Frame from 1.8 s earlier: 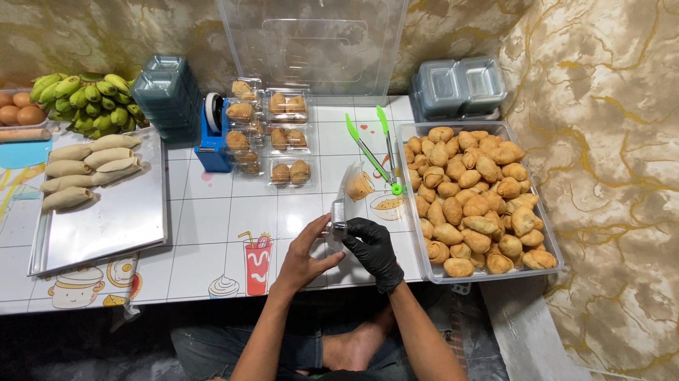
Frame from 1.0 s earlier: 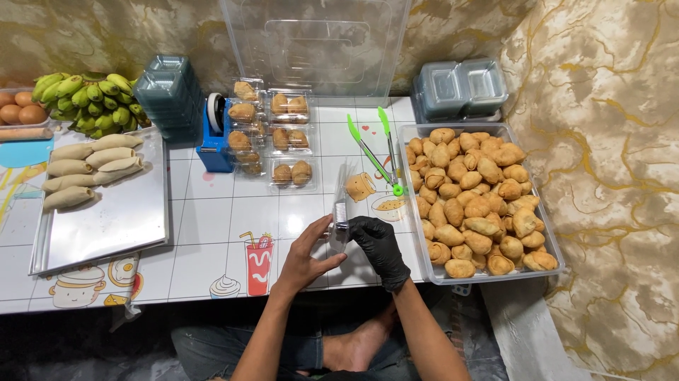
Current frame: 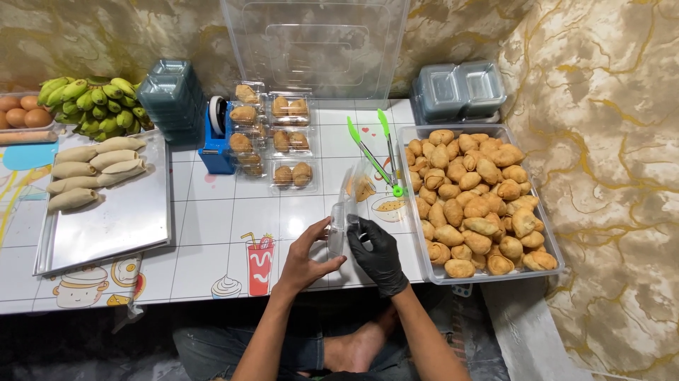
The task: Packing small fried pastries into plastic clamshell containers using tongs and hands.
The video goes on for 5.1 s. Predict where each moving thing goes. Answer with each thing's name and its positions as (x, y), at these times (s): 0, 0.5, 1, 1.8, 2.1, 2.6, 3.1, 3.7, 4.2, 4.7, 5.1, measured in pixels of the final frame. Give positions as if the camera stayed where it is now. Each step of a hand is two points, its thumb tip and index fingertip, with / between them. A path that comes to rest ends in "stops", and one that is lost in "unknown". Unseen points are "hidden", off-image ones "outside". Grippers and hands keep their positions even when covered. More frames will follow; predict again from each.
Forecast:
clear plastic clamshell container: (344, 215) (357, 215) (359, 211) (359, 211) (359, 211) (359, 211) (359, 209) (338, 223) stops
clear plastic clamshell container: (336, 228) (297, 214) (313, 228) (464, 84) (468, 85) (463, 82) stops
left hand: (345, 259)/(329, 218) (304, 257)/(289, 213) (263, 250)/(299, 215) (294, 221)/(307, 211) (296, 221)/(308, 211) (302, 224)/(310, 215) (324, 236)/(323, 223) (345, 263)/(321, 214) (341, 266)/(321, 218) stops
right hand: (352, 226)/(353, 223) (354, 243)/(345, 230) (342, 207)/(336, 188) (449, 102)/(456, 101) (441, 106)/(447, 109) (442, 114)/(451, 100) (357, 245)/(363, 233) (334, 241)/(335, 231) (328, 246)/(330, 236) (329, 246)/(330, 237) (333, 239)/(332, 233)

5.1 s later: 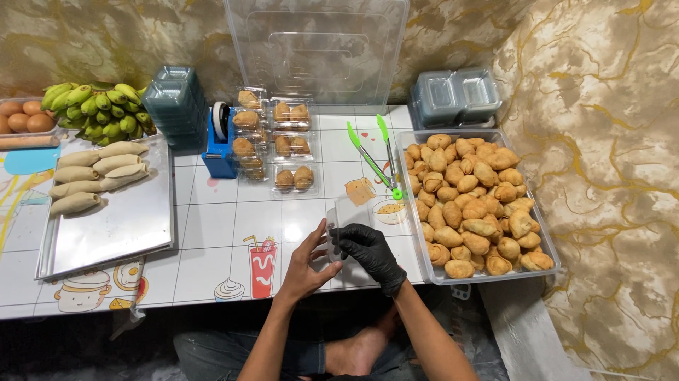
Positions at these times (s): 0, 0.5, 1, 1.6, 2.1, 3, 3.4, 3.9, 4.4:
clear plastic clamshell container: (344, 225) (330, 242) (322, 242) (329, 230) (336, 222) (333, 228) (342, 237) (347, 232) (341, 224)
clear plastic clamshell container: hidden (344, 214) (360, 199) (455, 88) (461, 92) stops
left hand: (340, 265)/(323, 220) (333, 259)/(313, 216) (314, 251)/(301, 212) (318, 249)/(304, 211) (319, 247)/(305, 211) (306, 245)/(304, 211) (294, 239)/(323, 223) (324, 243)/(309, 213) (323, 247)/(307, 218)
right hand: (336, 240)/(334, 235) (347, 231)/(347, 216) (391, 204)/(380, 205) (490, 95)/(486, 85) (497, 116)/(503, 80) (424, 122)/(427, 90) (343, 224)/(339, 217) (368, 219)/(360, 214) (367, 173)/(379, 166)

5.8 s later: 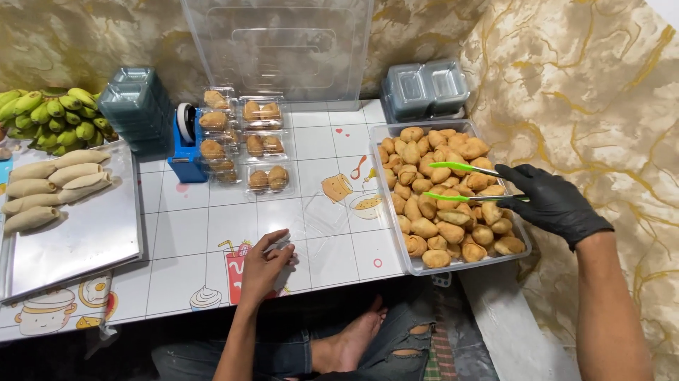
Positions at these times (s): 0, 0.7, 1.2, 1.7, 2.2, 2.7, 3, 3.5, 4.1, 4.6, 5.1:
green-tipped metal tongs: (483, 183) (502, 181) (503, 170) (403, 179) (377, 202) (397, 190) (457, 200) (467, 220) (462, 216) (456, 191) (373, 199)
round golden fried pastry: (448, 198) (449, 199) (451, 183) (354, 182) (338, 222) stops
oblong golden fried pastry: (423, 228) (423, 228) (423, 228) (423, 228) (423, 228) (423, 228) (423, 228) (423, 228) (424, 224) (409, 196) (326, 209)
left hand: (293, 246)/(289, 233) (292, 247)/(288, 232) (291, 246)/(288, 232) (294, 248)/(287, 231) (284, 240)/(278, 226) (284, 238)/(277, 217) (282, 239)/(278, 217) (282, 239)/(278, 218) (284, 241)/(276, 221) (282, 241)/(275, 221) (278, 238)/(274, 220)
right hand: (503, 204)/(497, 168) (525, 188)/(508, 165) (528, 176)/(513, 154) (423, 193)/(417, 164) (393, 207)/(379, 185) (418, 194)/(408, 177) (485, 205)/(468, 189) (486, 228)/(490, 216) (478, 219)/(486, 209) (485, 198)/(481, 182) (388, 206)/(383, 191)

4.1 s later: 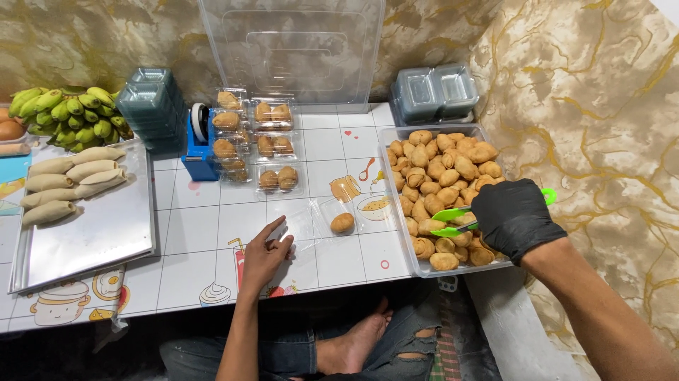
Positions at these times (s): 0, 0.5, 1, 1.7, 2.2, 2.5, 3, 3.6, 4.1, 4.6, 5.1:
green-tipped metal tongs: (469, 218) (463, 193) (378, 200) (376, 195) (370, 161) (355, 167) (356, 168) (353, 175) stops
clear plastic clamshell container: (319, 220) (318, 221) (316, 221) (316, 221) (316, 220) (312, 221) (311, 220) (319, 237) (336, 222) (320, 213) (316, 213)
round golden fried pastry: (342, 223) (342, 223) (342, 223) (342, 223) (342, 223) (342, 223) (342, 223) (340, 243) (337, 241) (308, 223) (306, 225)
oblong golden fried pastry: (431, 226) (417, 198) (333, 209) (332, 206) (330, 207) (330, 207) (330, 207) (339, 224) (353, 230) (328, 224) (327, 222)
left hand: (291, 239)/(284, 219) (289, 239)/(283, 219) (286, 236)/(282, 219) (285, 236)/(282, 218) (284, 235)/(282, 218) (277, 235)/(276, 219) (280, 232)/(277, 217) (285, 233)/(285, 216) (289, 232)/(279, 217) (296, 237)/(288, 218) (296, 240)/(290, 222)
right hand: (485, 222)/(493, 212) (492, 201)/(488, 184) (396, 207)/(390, 193) (392, 197)/(384, 186) (377, 180)/(380, 159) (355, 182)/(366, 177) (356, 191)/(365, 185) (313, 211)/(312, 203) (341, 203)/(343, 201) (337, 200)/(341, 197) (333, 185)/(330, 176)

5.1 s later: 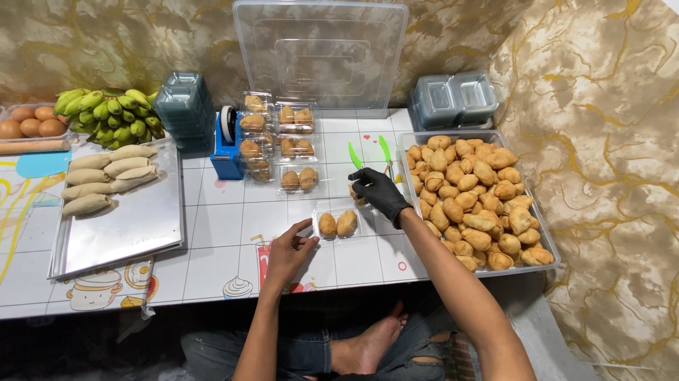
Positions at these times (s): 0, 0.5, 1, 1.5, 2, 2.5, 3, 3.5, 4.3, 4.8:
round golden fried pastry: (327, 224) (328, 224) (327, 224) (326, 220) (327, 214) (327, 214) (328, 212) (333, 207) stops
left hand: (316, 239)/(311, 222) (314, 237)/(310, 219) (318, 234)/(315, 222) (321, 233)/(315, 217) (322, 224)/(314, 215) (325, 230)/(315, 214) (325, 228)/(310, 206) (324, 224)/(301, 200) (230, 162)/(233, 160) (223, 144)/(222, 150)
right hand: (354, 187)/(351, 178) (360, 239)/(350, 215) (354, 242)/(350, 218) (356, 220)/(356, 208) (359, 220)/(363, 205) (354, 212)/(356, 219) (359, 214)/(359, 221) (351, 217)/(360, 205) (342, 228)/(343, 201) (343, 229)/(345, 201)

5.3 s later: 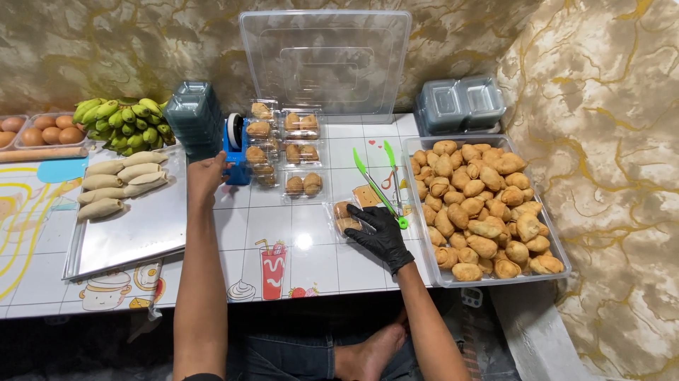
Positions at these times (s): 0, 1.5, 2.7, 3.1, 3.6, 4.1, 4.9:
clear plastic clamshell container: (347, 218) (347, 218) (347, 217) (347, 217) (339, 225) (335, 230) (324, 234)
round golden fried pastry: (343, 210) (343, 209) (343, 209) (342, 208) (331, 219) (326, 230) (318, 243)
oblong golden fried pastry: (349, 225) (349, 225) (349, 225) (349, 224) (346, 230) (345, 229) (332, 225)
left hand: (228, 153)/(226, 161) (229, 156)/(224, 166) (228, 177)/(229, 177) (224, 177)/(226, 179) (340, 227)/(339, 195) (342, 244)/(341, 197) (328, 229)/(333, 182)
right hand: (347, 233)/(350, 206) (346, 232)/(350, 206) (347, 232)/(350, 206) (345, 231)/(349, 206) (348, 234)/(340, 216) (348, 232)/(352, 201) (332, 194)/(330, 182)

